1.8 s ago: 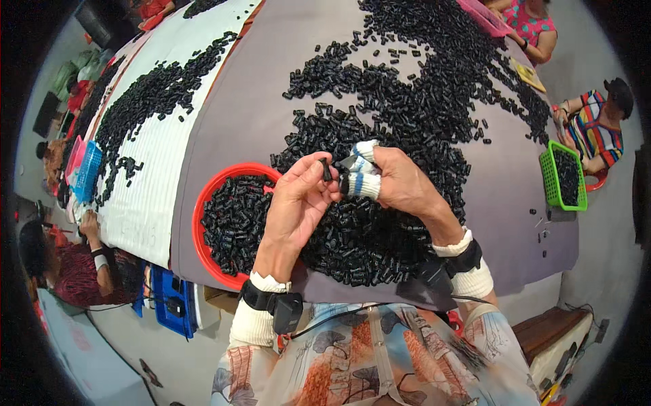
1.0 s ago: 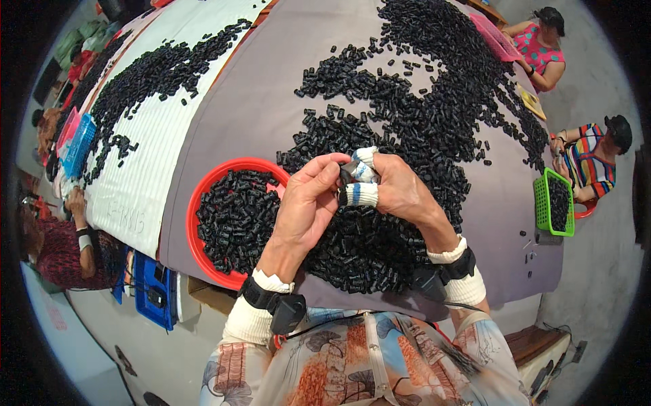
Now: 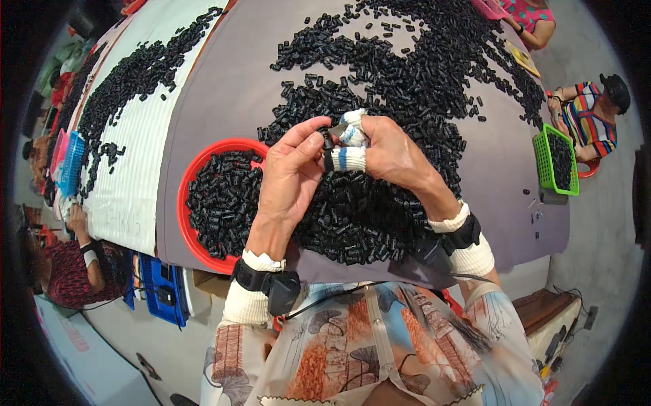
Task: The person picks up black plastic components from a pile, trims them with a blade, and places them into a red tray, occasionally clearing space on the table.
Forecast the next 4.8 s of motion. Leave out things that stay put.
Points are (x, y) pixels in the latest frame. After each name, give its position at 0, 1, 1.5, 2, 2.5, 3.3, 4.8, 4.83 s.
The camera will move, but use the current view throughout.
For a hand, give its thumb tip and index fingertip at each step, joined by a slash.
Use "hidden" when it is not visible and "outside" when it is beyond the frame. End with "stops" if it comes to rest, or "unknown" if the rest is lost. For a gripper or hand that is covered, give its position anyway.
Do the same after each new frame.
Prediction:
small blade with wrapped handle: (346, 134) (345, 143) (346, 146) (348, 143) (342, 153) (423, 140) (425, 160) (426, 161)
black plastic component: (328, 139) (330, 151) (333, 155) (334, 152) (327, 156) hidden hidden hidden
left hand: (316, 136)/(326, 121) (319, 142)/(330, 127) (325, 146)/(335, 130) (324, 145)/(334, 129) (314, 150)/(323, 136) (425, 384)/(466, 362) (460, 391)/(471, 358) (458, 391)/(470, 358)
right hand: (333, 158)/(342, 147) (335, 169)/(349, 160) (337, 171)/(351, 162) (336, 170)/(350, 159) (334, 176)/(347, 164) (416, 150)/(416, 157) (421, 170)/(421, 173) (421, 171)/(422, 173)

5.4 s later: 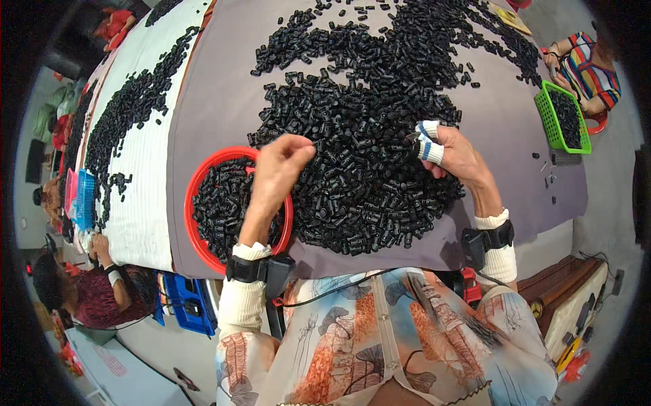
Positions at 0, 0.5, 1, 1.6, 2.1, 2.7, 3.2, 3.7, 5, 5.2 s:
small blade with wrapped handle: (419, 137) (413, 141) (406, 148) (325, 121) (305, 125) (313, 118) (325, 119) (325, 125) (351, 138) (348, 142)
black plastic component: hidden hidden hidden (297, 134) (292, 138) (297, 131) (307, 136) (305, 143) (330, 150) (329, 152)
left hand: (310, 150)/(309, 148) (344, 159)/(327, 152) (344, 160)/(344, 149) (283, 136)/(288, 112) (278, 137)/(287, 113) (285, 133)/(291, 116) (298, 137)/(302, 121) (301, 147)/(301, 126) (320, 151)/(327, 133) (320, 153)/(327, 134)
right hand: (418, 145)/(424, 156) (411, 150)/(413, 156) (407, 157)/(410, 164) (314, 149)/(325, 136) (297, 152)/(318, 138) (299, 144)/(313, 135) (323, 139)/(321, 148) (319, 148)/(324, 157) (331, 166)/(331, 139) (327, 169)/(327, 143)

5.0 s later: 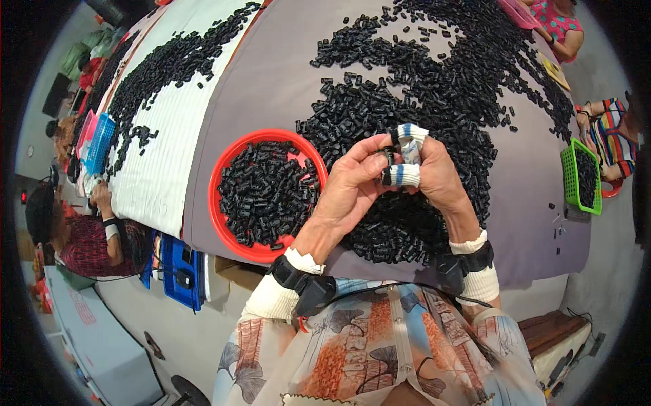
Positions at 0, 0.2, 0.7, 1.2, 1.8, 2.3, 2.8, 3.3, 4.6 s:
small blade with wrapped handle: (408, 151) (405, 154) (394, 151) (421, 149) (450, 157) (420, 156) (382, 142) (395, 141) (389, 140)
left hand: (380, 156)/(386, 141) (379, 157)/(385, 141) (294, 166)/(298, 160) (254, 167)/(252, 160) (372, 155)/(364, 143) (361, 144)/(364, 135) (349, 143)/(362, 130) (365, 155)/(369, 134) (356, 137)/(367, 126)
right hand: (384, 172)/(388, 147) (380, 174)/(383, 149) (384, 166)/(377, 154) (414, 162)/(406, 157) (448, 168)/(447, 170) (420, 168)/(411, 162) (367, 169)/(374, 157) (381, 158)/(381, 142) (377, 160)/(386, 153)

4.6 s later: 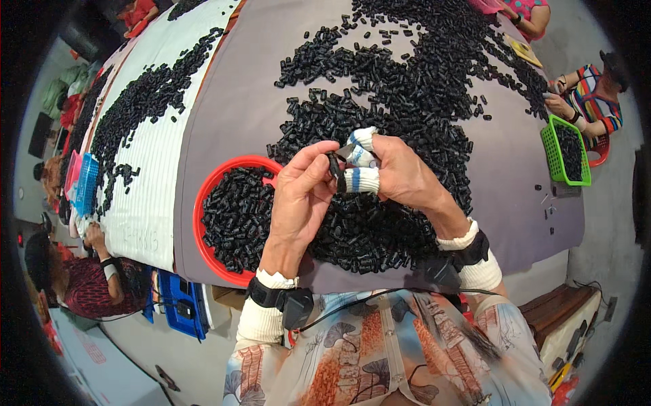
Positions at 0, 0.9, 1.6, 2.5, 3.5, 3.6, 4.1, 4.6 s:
small blade with wrapped handle: (353, 154) (363, 160) (369, 160) (366, 162) (358, 165) (357, 165) (361, 163) (359, 171)
black plastic component: (334, 164) (346, 169) (351, 170) (346, 169) (344, 176) (345, 176) (349, 174) (345, 182)
left hand: (319, 157)/(330, 143) (333, 155)/(341, 147) (343, 171)/(350, 149) (335, 165)/(346, 150) (335, 166)/(345, 154) stops
right hand: (343, 178)/(353, 167) (349, 182)/(357, 161) (352, 186)/(348, 156) (346, 187)/(343, 159) (345, 196)/(357, 180) stops

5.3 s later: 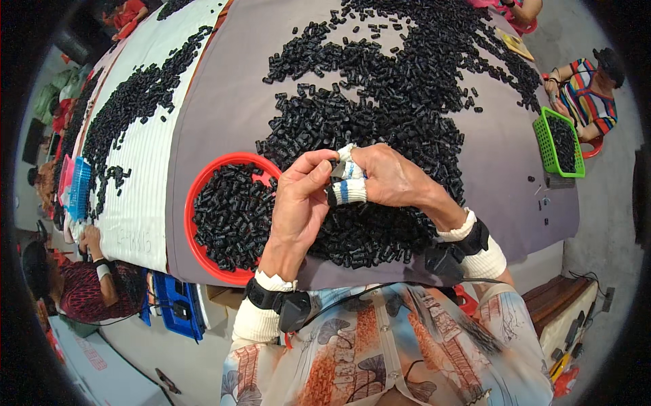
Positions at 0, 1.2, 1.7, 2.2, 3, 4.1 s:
small blade with wrapped handle: (345, 170) (404, 144) (402, 164) (348, 142) (348, 147) (353, 144)
left hand: (322, 162)/(332, 153) (298, 177)/(296, 169) (344, 165)/(339, 155) (311, 163)/(313, 154) (316, 154)/(324, 141) (318, 154)/(325, 139)
right hand: (333, 197)/(347, 178) (404, 156)/(407, 165) (402, 176)/(398, 177) (343, 162)/(336, 154) (333, 169)/(337, 152) (338, 170)/(350, 155)

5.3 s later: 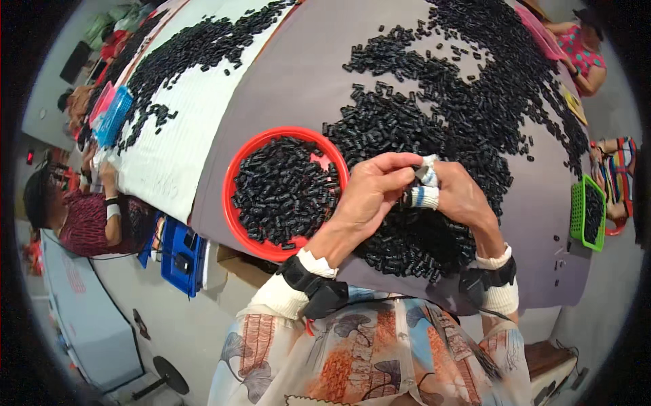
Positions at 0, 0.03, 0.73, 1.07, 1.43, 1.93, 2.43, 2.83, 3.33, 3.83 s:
small blade with wrapped handle: (425, 175) (426, 176) (410, 170) (411, 168) (406, 170) (405, 171) (406, 171) (404, 172) (406, 177) (424, 173)
black plastic component: (413, 181) (414, 182) (393, 177) (395, 175) (393, 178) (392, 178) (392, 179) (391, 180) (394, 181) hidden
left hand: (407, 170)/(415, 160) (409, 170)/(418, 160) (390, 162)/(398, 150) (387, 167)/(396, 152) (387, 167)/(395, 153) (387, 169)/(394, 154) (389, 169)/(394, 153) (389, 167)/(395, 153) (390, 169)/(397, 156) (271, 169)/(272, 157)
right hand: (406, 193)/(413, 181) (407, 193)/(415, 181) (393, 191)/(409, 180) (392, 195)/(407, 182) (388, 195)/(402, 182) (390, 197)/(404, 181) (390, 195)/(405, 183) (387, 195)/(403, 181) (389, 194)/(400, 183) (408, 189)/(425, 192)

